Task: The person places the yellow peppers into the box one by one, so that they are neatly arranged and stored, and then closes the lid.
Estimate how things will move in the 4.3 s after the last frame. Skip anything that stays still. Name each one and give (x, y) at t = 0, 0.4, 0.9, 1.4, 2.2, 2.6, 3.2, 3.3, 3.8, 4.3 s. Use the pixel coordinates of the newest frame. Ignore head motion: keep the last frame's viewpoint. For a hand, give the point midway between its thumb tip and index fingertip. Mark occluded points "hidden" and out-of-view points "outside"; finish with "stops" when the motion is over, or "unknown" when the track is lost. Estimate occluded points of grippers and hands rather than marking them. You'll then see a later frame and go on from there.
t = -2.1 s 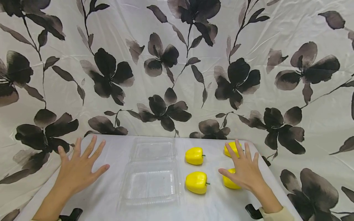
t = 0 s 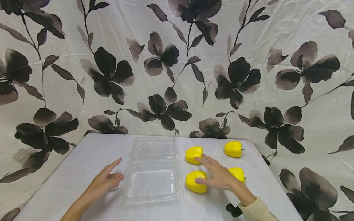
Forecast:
yellow bell pepper: (196, 182) (196, 182) (196, 182) (196, 182) (196, 181) (196, 173) (175, 163) (172, 163) (159, 165) (151, 169)
left hand: (119, 166) (121, 169) (123, 174) (124, 178) (123, 178) (123, 179) stops
right hand: (190, 167) (188, 171) (187, 174) (188, 178) (189, 178) (189, 170) (168, 161) (165, 161) (152, 162) (145, 167)

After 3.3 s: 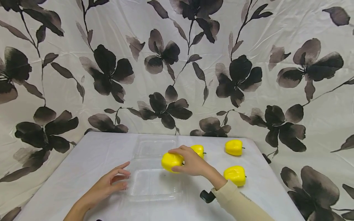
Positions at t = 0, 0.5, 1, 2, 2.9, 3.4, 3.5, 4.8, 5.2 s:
yellow bell pepper: (173, 162) (160, 164) (152, 168) (146, 171) stops
right hand: (166, 159) (153, 161) (146, 166) (141, 168) (139, 169) (138, 169) (138, 169) (166, 156) (182, 149)

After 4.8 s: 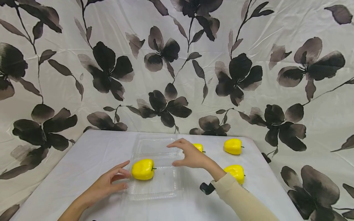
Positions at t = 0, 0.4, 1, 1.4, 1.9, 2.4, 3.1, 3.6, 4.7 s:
yellow bell pepper: (196, 150) (196, 150) (196, 150) (193, 153) (194, 153) (193, 149) (184, 147) (172, 155) (149, 181)
right hand: (165, 155) (182, 148) (187, 150) (187, 152) (188, 151) (187, 148) (179, 148) (168, 156) (144, 179)

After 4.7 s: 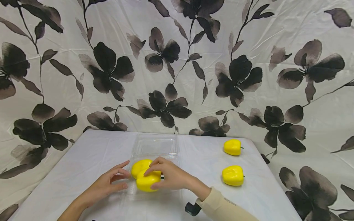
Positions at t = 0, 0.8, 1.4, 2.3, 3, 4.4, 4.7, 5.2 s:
yellow bell pepper: (148, 181) (144, 184) (143, 186) (142, 187) stops
right hand: (144, 180) (139, 182) (139, 182) (136, 186) stops

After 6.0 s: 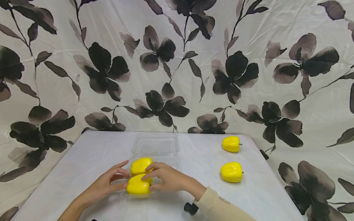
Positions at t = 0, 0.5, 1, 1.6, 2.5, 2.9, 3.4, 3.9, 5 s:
yellow bell pepper: (232, 172) (232, 172) (232, 172) (232, 172) (231, 172) (231, 172) (226, 170) (212, 163) (180, 156)
right hand: (142, 183) (164, 171) (196, 161) (222, 166) (226, 173) (226, 173) (221, 170) (208, 164) (176, 157)

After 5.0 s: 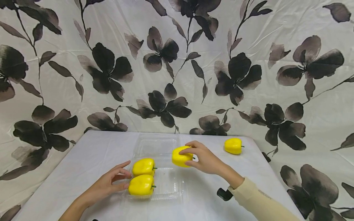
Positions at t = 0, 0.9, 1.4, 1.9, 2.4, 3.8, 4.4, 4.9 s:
yellow bell pepper: (183, 157) (169, 164) (167, 166) stops
right hand: (178, 158) (164, 165) (162, 168) (161, 169) (161, 169) (163, 170) (172, 162) (193, 148)

